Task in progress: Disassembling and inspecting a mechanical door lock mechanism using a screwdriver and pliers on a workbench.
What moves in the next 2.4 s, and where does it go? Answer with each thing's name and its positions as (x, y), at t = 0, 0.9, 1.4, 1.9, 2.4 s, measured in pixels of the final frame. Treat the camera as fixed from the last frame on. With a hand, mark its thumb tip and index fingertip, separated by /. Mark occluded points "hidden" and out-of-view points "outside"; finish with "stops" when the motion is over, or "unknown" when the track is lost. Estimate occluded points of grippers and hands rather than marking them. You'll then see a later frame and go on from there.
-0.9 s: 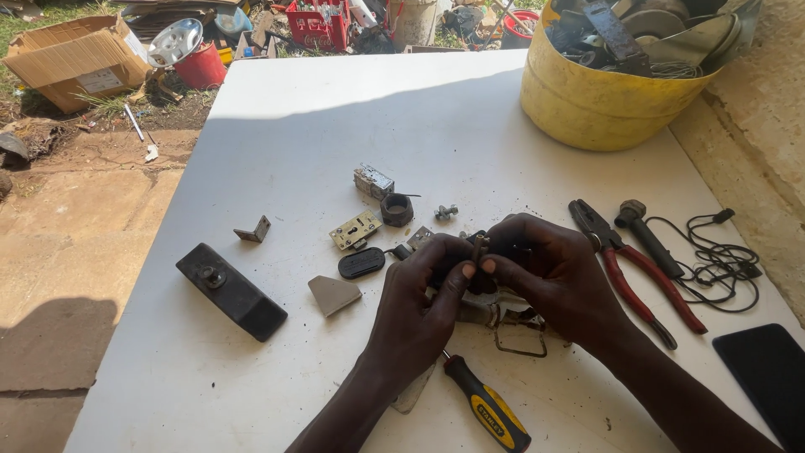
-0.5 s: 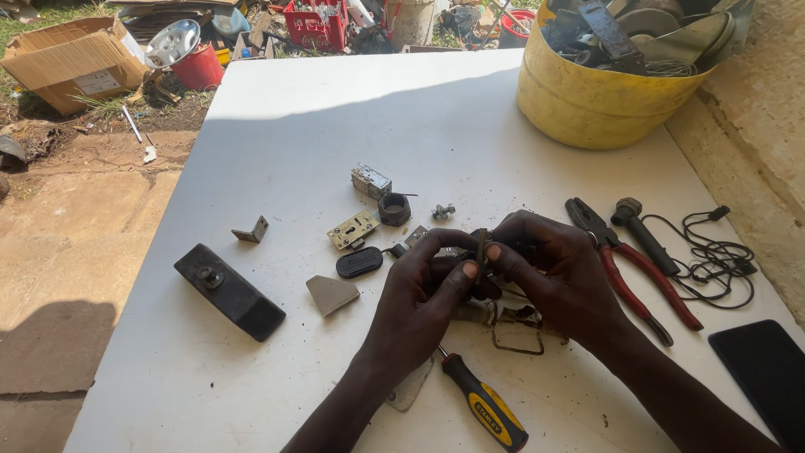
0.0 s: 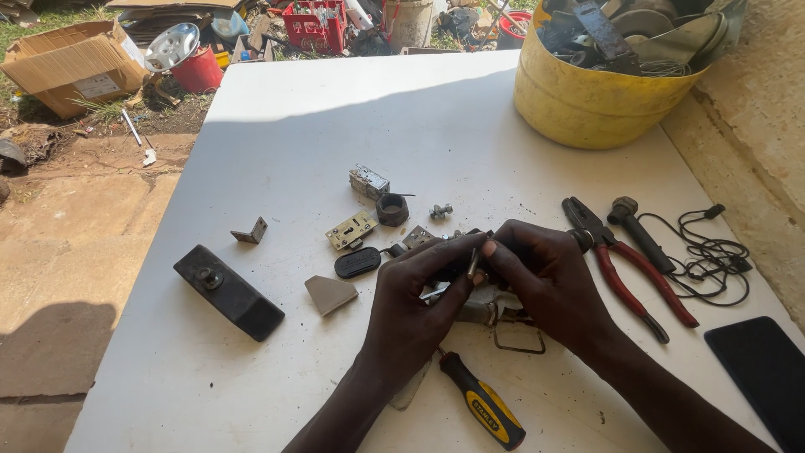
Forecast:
small metal bolt: (475, 258) (458, 249) stops
left hand: (478, 272)/(489, 235) (460, 256)/(463, 245) (466, 259)/(469, 250) (461, 255)/(466, 246) (459, 256)/(465, 247)
right hand: (482, 244)/(484, 272) (479, 259)/(478, 258) (474, 261)/(485, 268) (477, 269)/(472, 252) (476, 266)/(472, 258)

